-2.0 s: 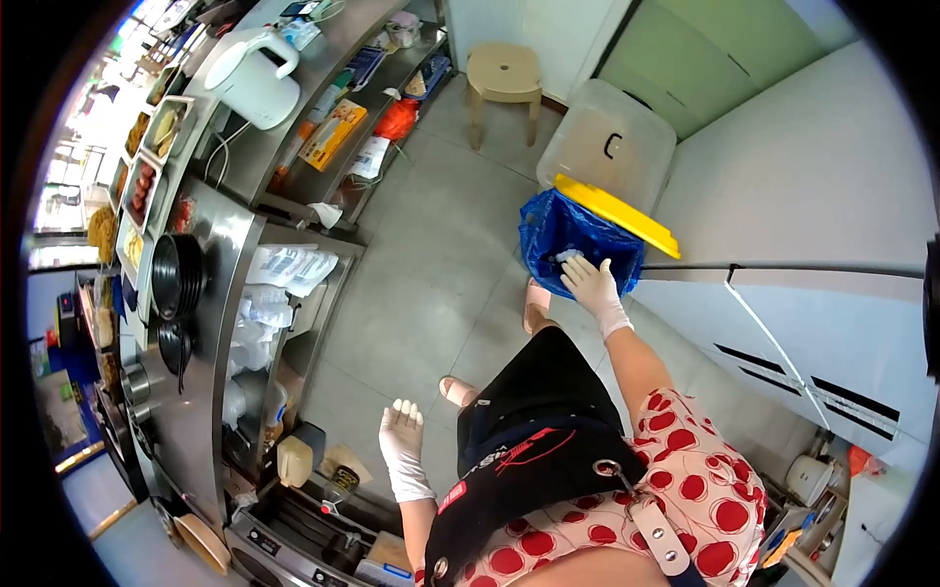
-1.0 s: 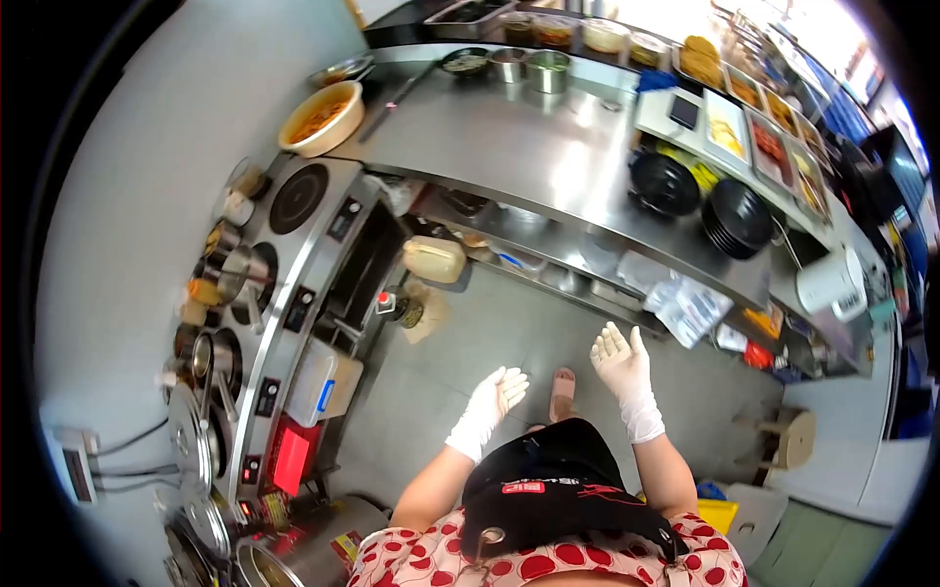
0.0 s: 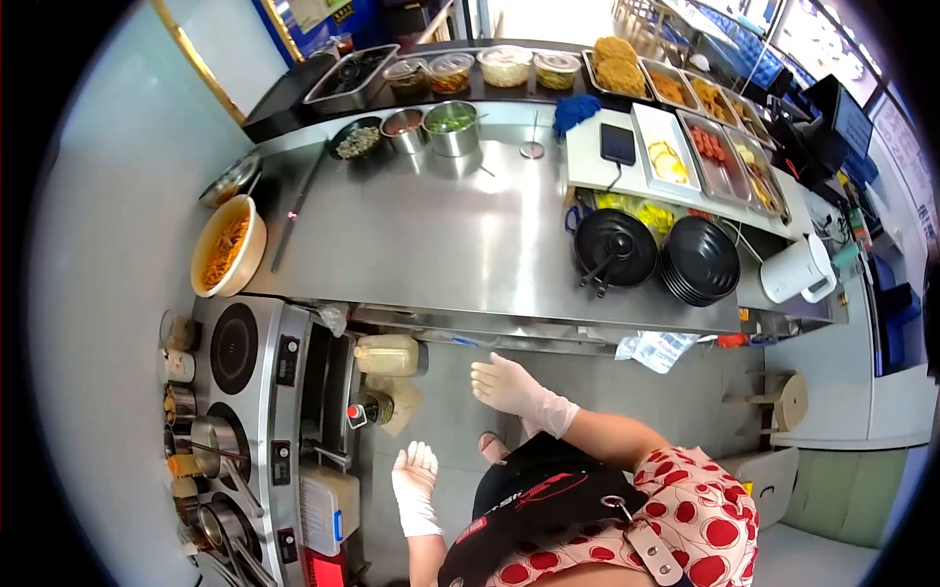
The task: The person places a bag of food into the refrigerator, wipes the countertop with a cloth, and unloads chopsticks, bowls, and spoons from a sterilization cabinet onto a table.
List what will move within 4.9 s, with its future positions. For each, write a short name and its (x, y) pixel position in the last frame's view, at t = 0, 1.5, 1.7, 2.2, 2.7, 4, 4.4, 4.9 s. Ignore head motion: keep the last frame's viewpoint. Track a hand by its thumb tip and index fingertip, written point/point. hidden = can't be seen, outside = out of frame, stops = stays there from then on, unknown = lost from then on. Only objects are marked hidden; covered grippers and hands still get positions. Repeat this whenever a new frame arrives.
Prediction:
blue cleaning cloth: (574, 112) (485, 245) (449, 284) (376, 320) (292, 413) (305, 372) (292, 376) (300, 357)
left hand: (396, 451)/(411, 441) (448, 253)/(468, 258) (429, 270)/(443, 270) (330, 350)/(338, 339) (264, 380)/(269, 363) (300, 357)/(289, 348) (265, 375)/(276, 350) (307, 381)/(309, 360)
right hand: (489, 354)/(466, 367) (494, 219)/(481, 216) (448, 267)/(432, 254) (395, 275)/(388, 274) (277, 385)/(260, 377) (289, 340)/(273, 303) (304, 361)/(275, 321) (305, 361)/(286, 309)

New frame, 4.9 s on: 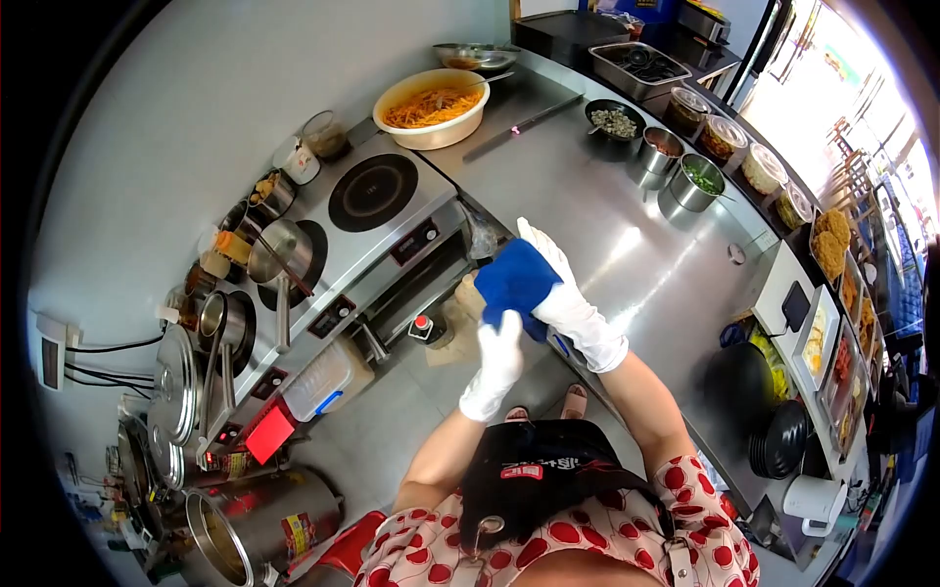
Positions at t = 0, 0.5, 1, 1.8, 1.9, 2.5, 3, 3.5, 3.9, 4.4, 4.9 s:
blue cleaning cloth: (515, 282) (464, 257) (463, 326) (508, 324) (542, 311) (675, 301) (677, 287) (675, 259) stops
small lidded tub of dark pickles: (687, 109) (687, 109) (687, 109) (687, 109) (687, 109) (687, 109) (687, 109) (687, 109) (688, 107) (701, 101) (707, 96)
lidded tub of red chili pickles: (723, 138) (723, 138) (723, 138) (723, 138) (723, 138) (723, 138) (723, 138) (723, 138) (723, 138) (723, 138) (713, 121)
left hand: (504, 307)/(514, 289) (432, 262)/(463, 239) (459, 285)/(475, 284) (532, 314)/(537, 308) (553, 318)/(553, 304) (666, 276)/(664, 278) (659, 314)/(660, 308) (668, 206)/(668, 210) (677, 109)/(672, 108) (690, 105)/(688, 104) (679, 106)/(680, 107)
right hand: (499, 283)/(518, 224) (545, 236)/(478, 239) (472, 282)/(447, 278) (517, 306)/(525, 311) (554, 290)/(552, 302) (702, 279)/(700, 278) (658, 293)/(684, 277) (679, 255)/(702, 249) (746, 204)/(745, 204) (742, 151)/(741, 156) (729, 142)/(731, 142)

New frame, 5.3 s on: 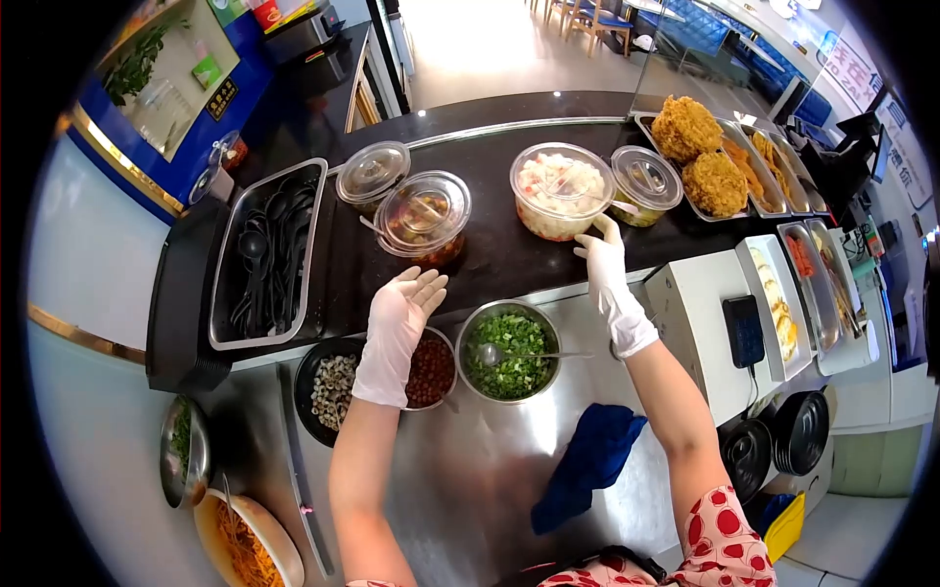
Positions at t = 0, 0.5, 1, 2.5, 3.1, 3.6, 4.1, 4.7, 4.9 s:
blue cleaning cloth: (589, 464) (589, 464) (589, 464) (608, 427) (512, 232) (573, 196) (579, 212) stops
lidded tub of white pickled radish: (561, 192) (496, 162) (468, 153) stops
left hand: (412, 280)/(414, 267) (429, 273)/(433, 261) (431, 283)/(439, 268) (585, 442)/(605, 425) (515, 268)/(514, 254) (523, 247)/(537, 228) (638, 402)/(649, 379) (796, 519)/(809, 514) (822, 547)/(825, 544)
right hand: (580, 236)/(591, 212) (516, 199)/(522, 167) (646, 236)/(656, 220) (636, 425)/(632, 408) (525, 255)/(521, 228) (599, 218)/(607, 201) (696, 407)/(678, 380) (812, 556)/(810, 530) (810, 586)/(815, 561)

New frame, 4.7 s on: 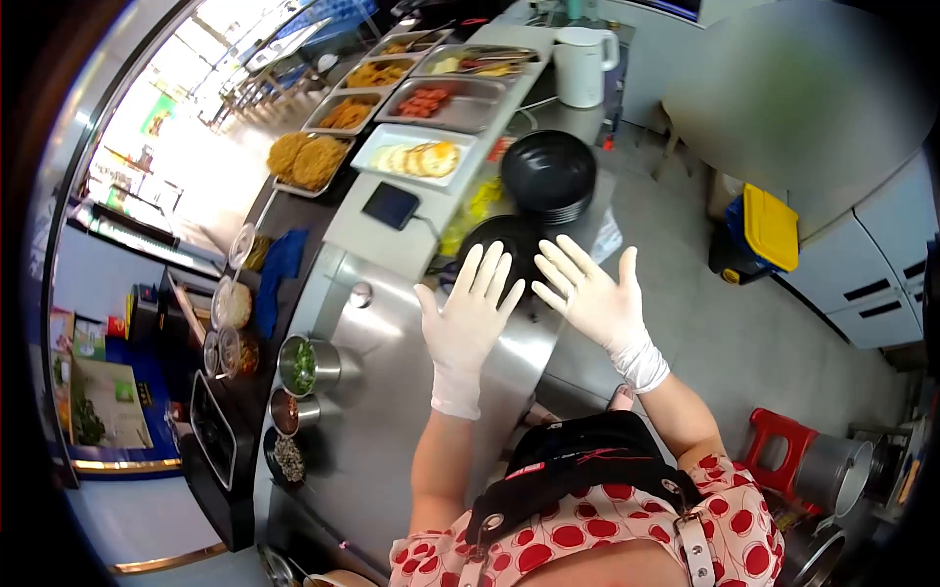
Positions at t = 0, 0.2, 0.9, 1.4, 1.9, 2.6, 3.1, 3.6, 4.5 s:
left hand: (414, 280)/(483, 245) (548, 240)/(619, 219) (732, 282)/(722, 295) (858, 273)/(852, 279) (893, 311)/(888, 314) (922, 369)/(918, 372) unknown
right hand: (633, 243)/(558, 238) (742, 256)/(682, 235) (786, 374)/(781, 365) (855, 380)/(856, 370) (895, 378)/(896, 369) (901, 418)/(903, 412) (907, 449)/(907, 444) unknown

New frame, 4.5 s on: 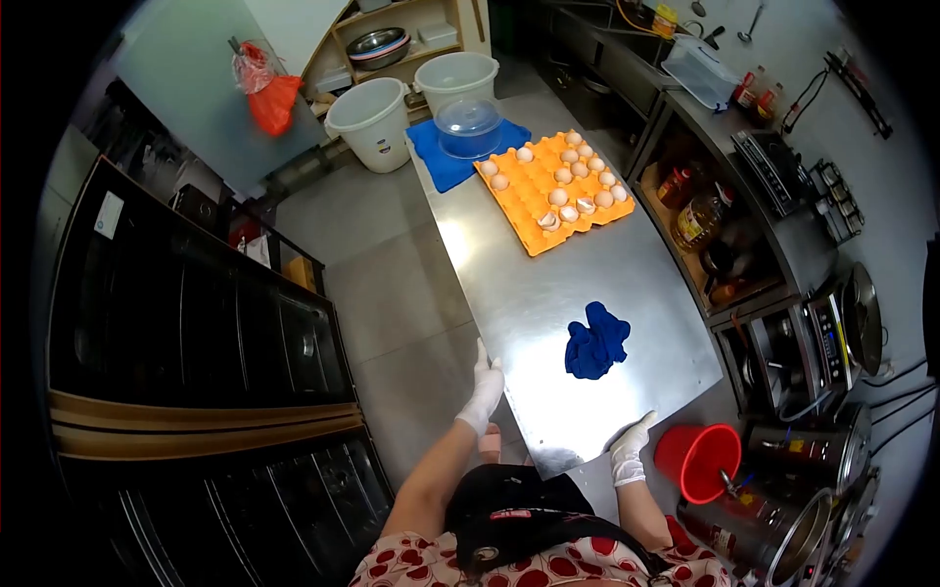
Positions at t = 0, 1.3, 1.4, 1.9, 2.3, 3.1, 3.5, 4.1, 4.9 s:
crumpled dark blue rag: (596, 340) (547, 400) (575, 411) (686, 341) (696, 341) stops
gold-trimmed glass cabinet door: (198, 308) (198, 308) (198, 308) (198, 308) (198, 308) (198, 308) (160, 334) (182, 295) (242, 152)
left hand: (498, 359)/(481, 339) (478, 388)/(462, 377) (466, 407)/(453, 397) (434, 476)/(429, 472) (336, 456)/(348, 460) (199, 471)/(199, 464) (197, 470)/(200, 464) (199, 468)/(200, 463) (139, 415)/(141, 407)
right hand: (655, 409)/(635, 408) (558, 427)/(546, 407) (587, 430)/(577, 411) (685, 338)/(697, 323) (456, 375)/(450, 366) (198, 437)/(184, 428) (197, 444)/(188, 435) (235, 394)/(231, 391) (284, 142)/(286, 137)

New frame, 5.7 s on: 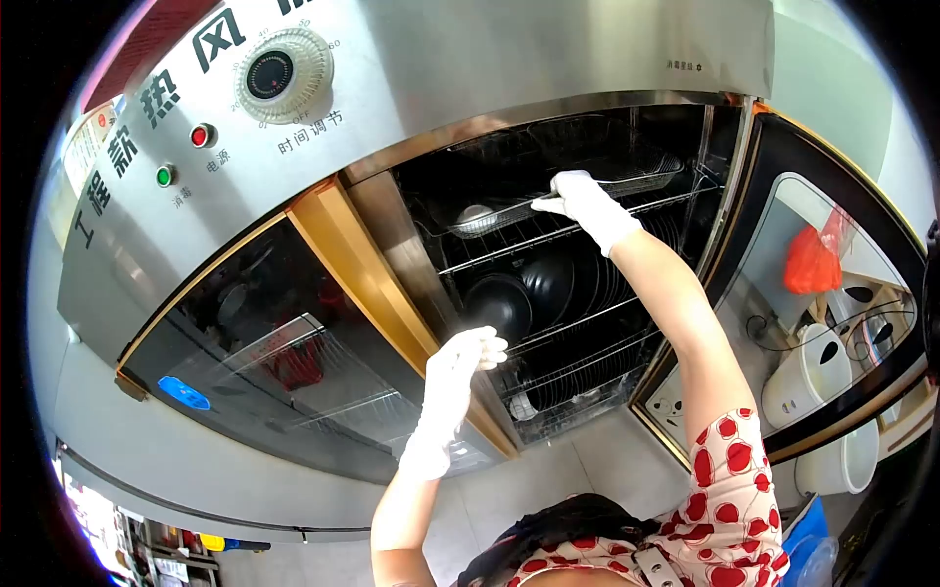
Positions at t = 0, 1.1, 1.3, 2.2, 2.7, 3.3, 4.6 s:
wire mesh basket of black chopsticks: (485, 191) (684, 341) (720, 497) outside outside outside hidden
left hand: (478, 341)/(492, 331) (591, 367)/(600, 361) (625, 491)/(628, 486) outside outside (588, 524)/(588, 523) (589, 378)/(546, 367)
right hand: (541, 199)/(556, 198) (771, 385)/(764, 377) (738, 555)/(738, 543) outside unknown

